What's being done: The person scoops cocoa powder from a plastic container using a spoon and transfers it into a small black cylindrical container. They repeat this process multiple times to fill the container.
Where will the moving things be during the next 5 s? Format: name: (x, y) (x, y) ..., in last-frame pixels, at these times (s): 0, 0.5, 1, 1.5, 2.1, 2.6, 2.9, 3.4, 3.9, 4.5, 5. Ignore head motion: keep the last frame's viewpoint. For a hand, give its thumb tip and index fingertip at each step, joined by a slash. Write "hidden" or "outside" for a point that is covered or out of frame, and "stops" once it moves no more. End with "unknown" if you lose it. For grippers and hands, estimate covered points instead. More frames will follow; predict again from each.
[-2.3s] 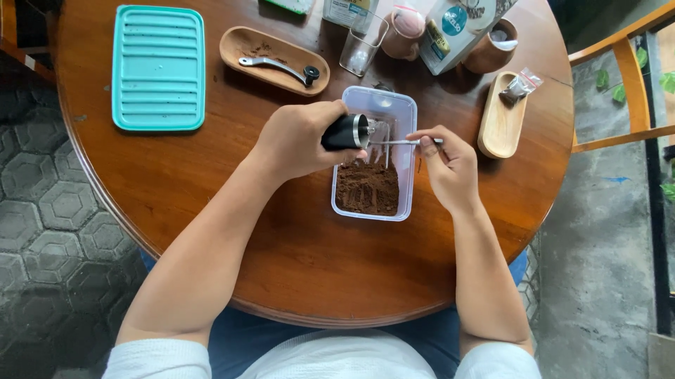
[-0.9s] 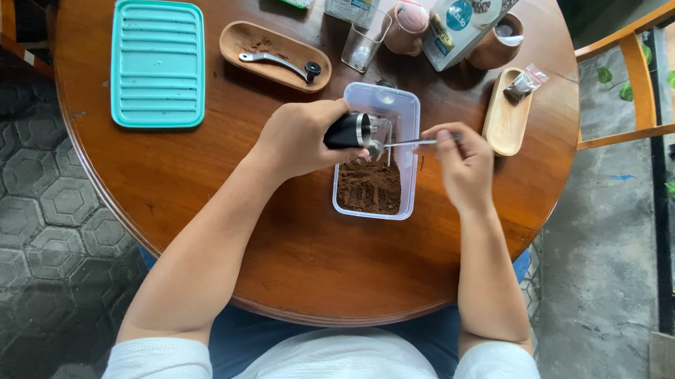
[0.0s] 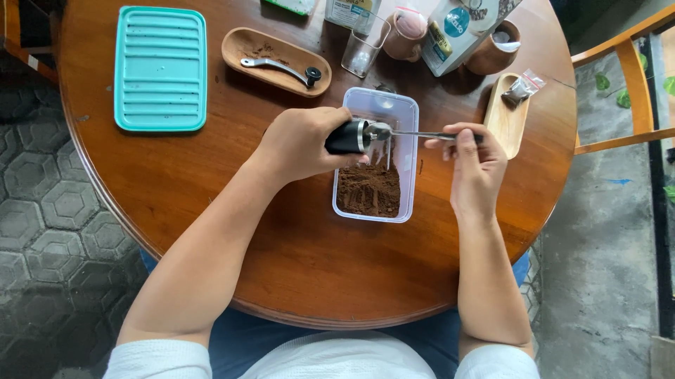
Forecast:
long metal spoon: (422, 134) (434, 133) (401, 151) (436, 131) (403, 136) (400, 151) (395, 156) (424, 141) (420, 136) (435, 130) (410, 148)
left hand: (360, 161)/(349, 128) (359, 160)/(348, 125) (360, 158)/(347, 124) (361, 162)/(349, 128) (361, 164)/(351, 129) (362, 161)/(349, 128) (360, 163)/(350, 128) (361, 161)/(349, 128) (363, 164)/(352, 127) (361, 160)/(357, 123) (375, 157)/(363, 126)
right hand: (467, 130)/(449, 132) (484, 128)/(459, 128) (427, 136)/(410, 144) (484, 125)/(463, 132) (463, 141)/(438, 134) (423, 137)/(406, 143) (420, 140)/(401, 147) (464, 128)/(445, 136) (461, 136)/(440, 131) (490, 135)/(463, 129) (442, 137)/(422, 142)

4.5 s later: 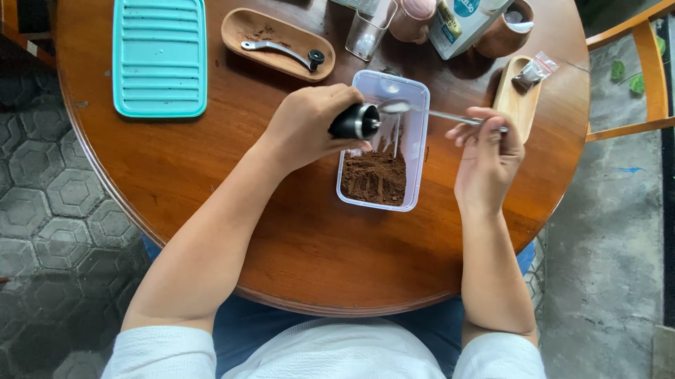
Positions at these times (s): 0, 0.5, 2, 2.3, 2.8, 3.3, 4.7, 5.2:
black cylindrical grinder: (346, 122) (351, 131) (313, 116) (333, 110) (343, 121) (346, 128) stops
long metal spoon: (443, 115) (417, 134) (401, 144) (403, 142) (433, 122) (431, 118) (406, 134) (407, 140)
left hand: (366, 147)/(362, 108) (381, 143)/(368, 110) (342, 112)/(342, 115) (368, 122)/(352, 109) (366, 141)/(346, 113) (368, 148)/(351, 121) stops
right hand: (501, 120)/(473, 114) (451, 122)/(429, 127) (428, 129)/(413, 138) (437, 126)/(416, 134) (483, 114)/(458, 119) (481, 117)/(456, 120) (436, 121)/(416, 131) (441, 121)/(419, 131)

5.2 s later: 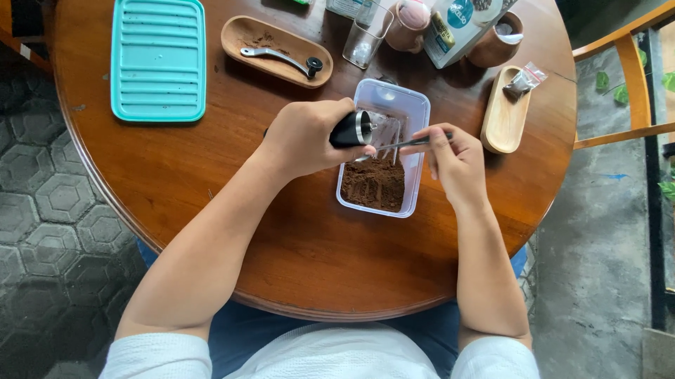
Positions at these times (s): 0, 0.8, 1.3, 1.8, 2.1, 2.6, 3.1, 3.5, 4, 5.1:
black cylindrical grinder: (345, 130) (346, 134) (344, 130) (343, 130) (343, 131) (344, 132) (343, 132) (343, 133) (343, 133) (353, 142)
long metal spoon: (403, 144) (412, 125) (417, 140) (417, 140) (432, 129) (417, 125) (446, 116) (432, 133) (431, 138) (429, 132)
left hand: (366, 151)/(349, 122) (365, 155)/(349, 125) (363, 153)/(348, 123) (363, 153)/(347, 124) (363, 154)/(349, 124) (365, 155)/(351, 123) (365, 155)/(351, 124) (366, 154)/(351, 124) (364, 154)/(351, 123) (375, 168)/(365, 129)
right hand: (435, 126)/(414, 136) (468, 130)/(439, 120) (444, 121)/(426, 131) (448, 122)/(429, 132) (478, 115)/(456, 123) (453, 129)/(439, 126) (490, 120)/(471, 114) (456, 123)/(442, 128) (461, 123)/(446, 130) (471, 127)/(457, 126)

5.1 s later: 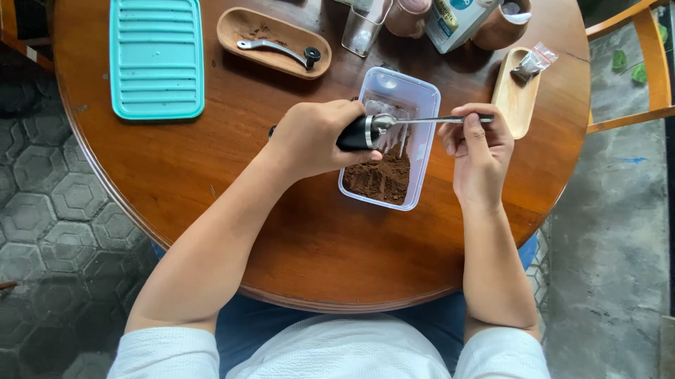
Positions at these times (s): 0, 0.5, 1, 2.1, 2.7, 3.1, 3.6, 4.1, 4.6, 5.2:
black cylindrical grinder: (351, 134) (348, 131) (342, 123) (346, 127) (346, 130) (345, 125) (343, 122) (344, 123) (345, 130) (342, 123)
long metal spoon: (430, 120) (427, 115) (414, 118) (424, 119) (417, 120) (451, 107) (415, 131) (417, 132) (427, 118) (442, 105)
left hand: (375, 159)/(363, 120) (372, 154)/(359, 117) (367, 144)/(353, 112) (366, 149)/(353, 117) (368, 152)/(356, 120) (366, 150)/(351, 116) (366, 144)/(351, 113) (365, 145)/(352, 108) (365, 152)/(355, 117) (360, 143)/(349, 110)
right hand: (473, 113)/(458, 113) (479, 120)/(465, 104) (435, 120)/(422, 115) (463, 115)/(450, 113) (452, 127)/(441, 114) (498, 105)/(478, 98) (445, 117)/(429, 119) (445, 119)/(427, 121) (470, 114)/(456, 112) (483, 106)/(466, 102)

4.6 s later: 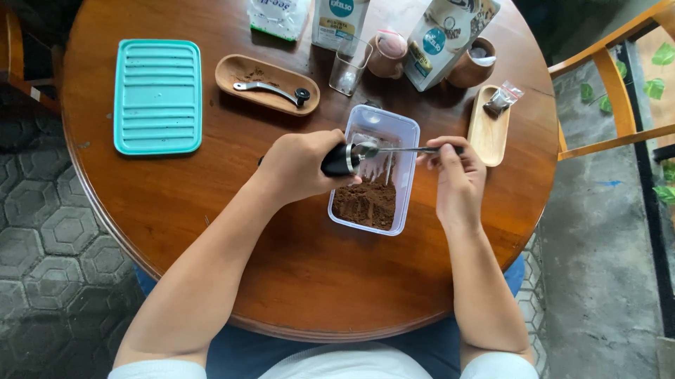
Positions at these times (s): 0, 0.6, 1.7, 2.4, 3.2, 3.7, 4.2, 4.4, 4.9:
long metal spoon: (408, 149) (422, 138) (398, 165) (397, 163) (410, 149) (393, 150) (407, 155) (396, 163) (401, 165)
right hand: (447, 146)/(434, 144) (458, 139)/(443, 135) (421, 155)/(409, 159) (426, 150)/(412, 157) (448, 142)/(436, 145) (423, 160)/(414, 143) (436, 144)/(420, 146) (419, 152)/(404, 156) (428, 149)/(412, 157)

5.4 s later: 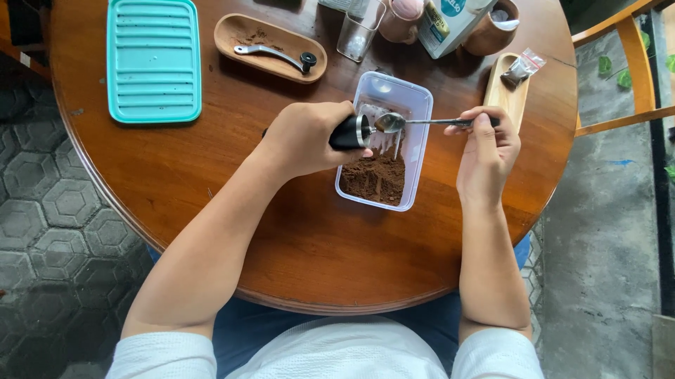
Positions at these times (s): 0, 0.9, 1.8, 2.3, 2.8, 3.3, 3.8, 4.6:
long metal spoon: (436, 122) (433, 115) (401, 141) (407, 134) (417, 128) (418, 121) (405, 129) (443, 100)
right hand: (481, 113)/(463, 118) (476, 113)/(455, 108) (424, 129)/(411, 134) (430, 125)/(413, 127) (451, 118)/(435, 122) (460, 117)/(443, 117) (445, 133)/(433, 115) (492, 112)/(479, 96)

